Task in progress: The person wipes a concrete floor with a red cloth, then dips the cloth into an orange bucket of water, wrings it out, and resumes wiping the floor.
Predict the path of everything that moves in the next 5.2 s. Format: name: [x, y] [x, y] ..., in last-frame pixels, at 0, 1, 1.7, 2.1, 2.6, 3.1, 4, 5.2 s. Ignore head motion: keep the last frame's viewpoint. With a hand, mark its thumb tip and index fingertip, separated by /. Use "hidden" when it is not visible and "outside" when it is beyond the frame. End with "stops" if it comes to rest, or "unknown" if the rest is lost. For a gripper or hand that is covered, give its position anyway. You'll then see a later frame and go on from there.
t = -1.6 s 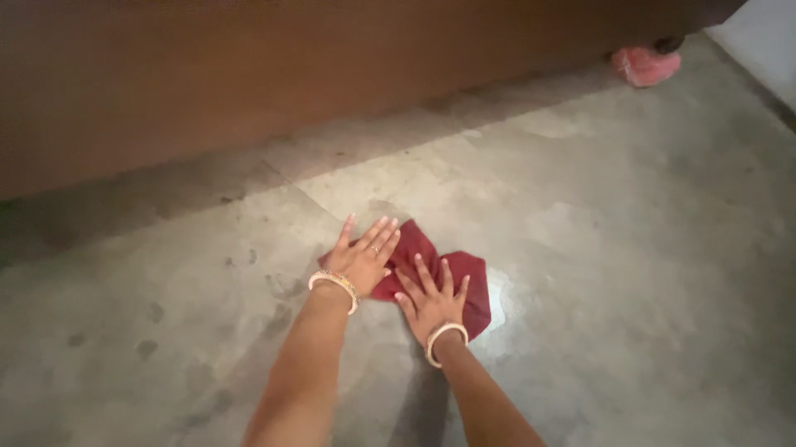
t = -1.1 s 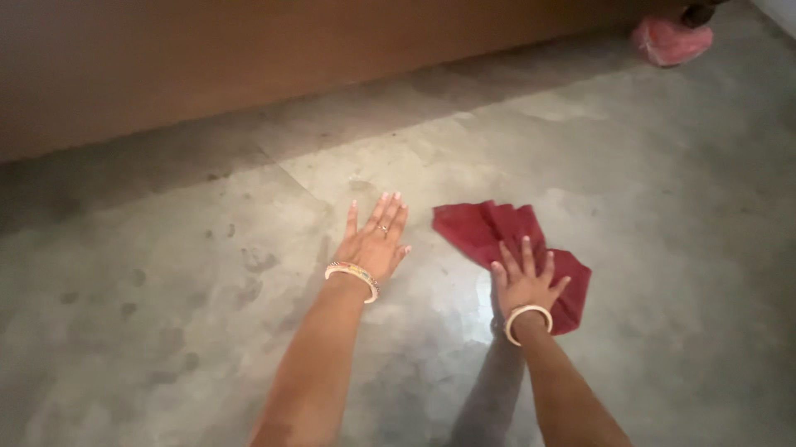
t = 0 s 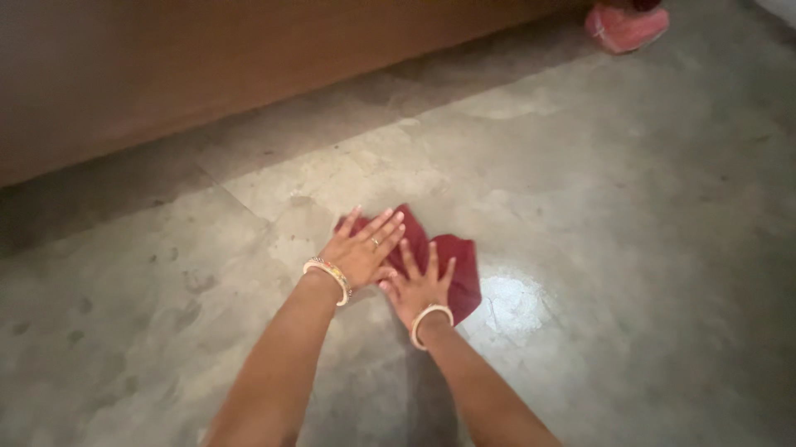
red cloth: [417, 261] [382, 241] [368, 225] [362, 222] [323, 227] [449, 175] [534, 221] [498, 195]
left hand: [392, 274]/[399, 229] [371, 233]/[369, 195] [386, 212]/[375, 187] [355, 213]/[342, 185] [326, 206]/[310, 179] [376, 205]/[367, 176] [382, 218]/[380, 186] [362, 231]/[345, 192]
right hand: [381, 283]/[386, 256] [356, 273]/[363, 245] [359, 255]/[373, 215] [338, 247]/[348, 219] [303, 253]/[306, 230] [426, 178]/[426, 156] [501, 216]/[515, 195] [473, 195]/[484, 177]

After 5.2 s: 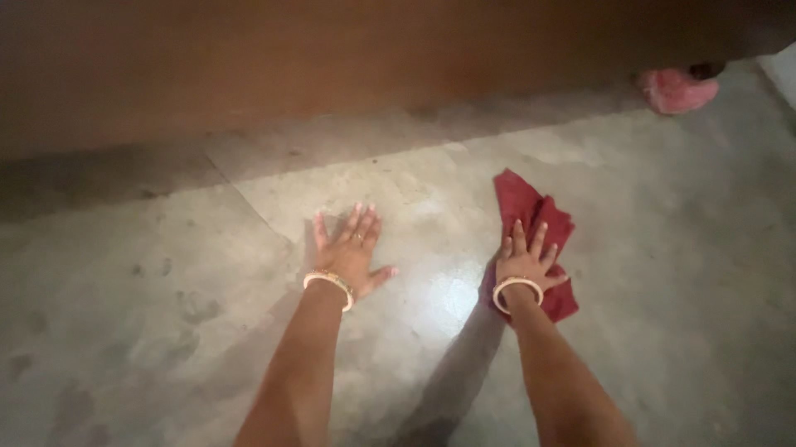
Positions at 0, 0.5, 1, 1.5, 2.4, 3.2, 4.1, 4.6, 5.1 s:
red cloth: [532, 246] [527, 255] [443, 199] [410, 150] [618, 183] [528, 199] [599, 140] [610, 160] [629, 231]
left hand: [393, 270]/[376, 219] [394, 253]/[368, 208] [406, 234]/[378, 191] [396, 194]/[362, 166] [498, 205]/[472, 176] [510, 225]/[480, 188] [565, 217]/[536, 183] [553, 223]/[532, 186] [554, 260]/[538, 225]
right hand: [507, 241]/[519, 221] [504, 246]/[515, 229] [413, 206]/[411, 178] [377, 152]/[364, 131] [600, 173]/[609, 161] [520, 214]/[503, 196] [581, 141]/[575, 123] [590, 165]/[582, 147] [617, 252]/[598, 226]

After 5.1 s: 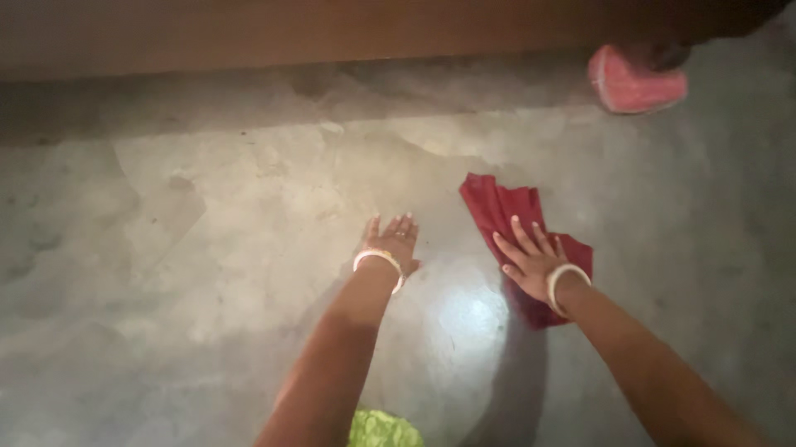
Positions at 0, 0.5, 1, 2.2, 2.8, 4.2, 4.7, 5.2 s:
red cloth: [525, 246] [494, 263] [492, 261] [495, 179] [566, 140] [617, 164] [639, 171] [710, 173]
left hand: [419, 262]/[416, 223] [429, 232]/[416, 193] [490, 240]/[474, 200] [480, 169]/[467, 130] [491, 167]/[468, 135] [499, 183]/[479, 152] [602, 191]/[597, 154] [661, 192]/[656, 155]
right hand: [504, 268]/[494, 236] [485, 296]/[467, 249] [478, 300]/[471, 256] [476, 200]/[468, 179] [538, 135]/[548, 113] [591, 168]/[591, 144] [618, 172]/[619, 149] [685, 170]/[691, 148]

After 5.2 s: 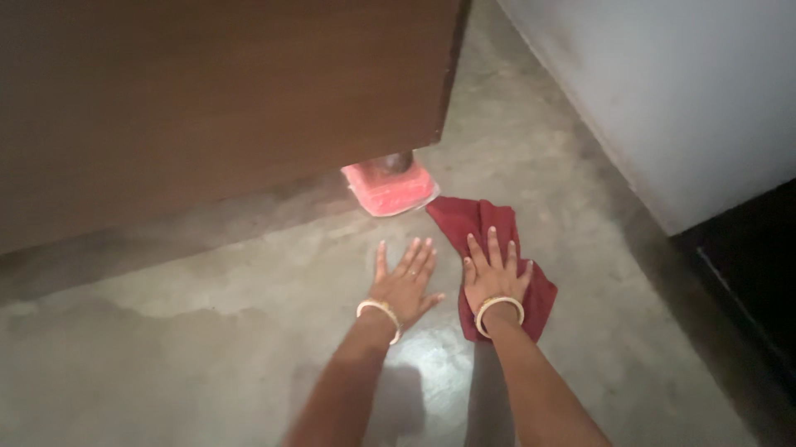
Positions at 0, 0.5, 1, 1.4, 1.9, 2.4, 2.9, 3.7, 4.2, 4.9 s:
red cloth: [494, 261] [520, 239] [535, 200] [469, 162] [527, 135] [591, 184] [539, 206] [641, 304] [577, 315] [491, 340]
left hand: [439, 298]/[431, 254] [467, 264]/[465, 217] [469, 262]/[459, 213] [465, 264]/[449, 218] [465, 264]/[448, 221] [468, 263]/[451, 219] [466, 258]/[452, 213] [466, 251]/[450, 217] [477, 276]/[471, 245] [411, 306]/[408, 264]
right hand: [467, 262]/[472, 235] [491, 240]/[497, 216] [501, 198]/[513, 177] [437, 181]/[429, 160] [499, 143]/[504, 124] [565, 180]/[580, 164] [503, 215]/[508, 190] [621, 280]/[642, 266] [527, 302]/[537, 274] [442, 329]/[448, 297]

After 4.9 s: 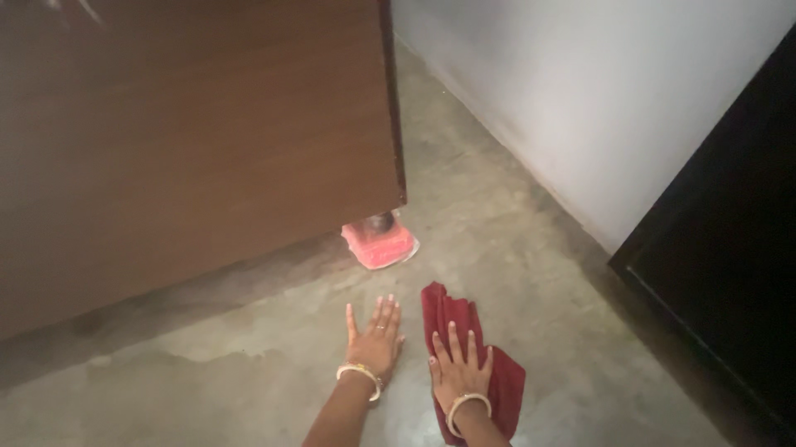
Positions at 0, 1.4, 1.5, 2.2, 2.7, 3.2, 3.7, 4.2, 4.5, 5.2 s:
red cloth: [468, 360] [350, 401] [350, 401] [366, 384] [370, 381] [465, 380] outside outside outside outside
left hand: [401, 338]/[397, 304] [162, 421]/[165, 378] [169, 422]/[172, 377] [260, 426]/[262, 381] [322, 413]/[321, 373] [339, 420]/[338, 377] outside/[312, 404] outside outside/[310, 436] outside/[350, 430]
right hand: [432, 361]/[437, 333] [305, 331]/[305, 298] [310, 334]/[310, 299] [373, 397]/[375, 359] [352, 395]/[361, 355] [469, 395]/[479, 364] outside/[454, 424] outside outside outside

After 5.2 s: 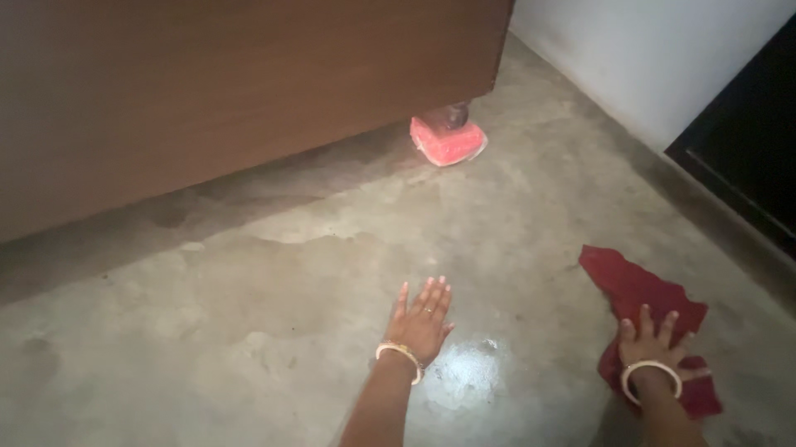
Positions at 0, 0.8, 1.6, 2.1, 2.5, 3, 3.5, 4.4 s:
red cloth: [648, 325] [533, 340] [702, 394] outside [656, 424] [664, 368] [734, 353] [688, 275]
left hand: [451, 324]/[447, 288] [482, 339]/[482, 302] [561, 410]/[557, 365] [596, 423]/[591, 377] [589, 413]/[588, 369] [606, 376]/[608, 334] [604, 331]/[584, 285] [610, 333]/[589, 288]
right hand: [626, 320]/[649, 305] [494, 351]/[491, 320] [663, 390]/[672, 364] [704, 443]/[731, 425] [606, 421]/[606, 387] [627, 373]/[623, 342] [691, 345]/[702, 324] [653, 274]/[657, 254]

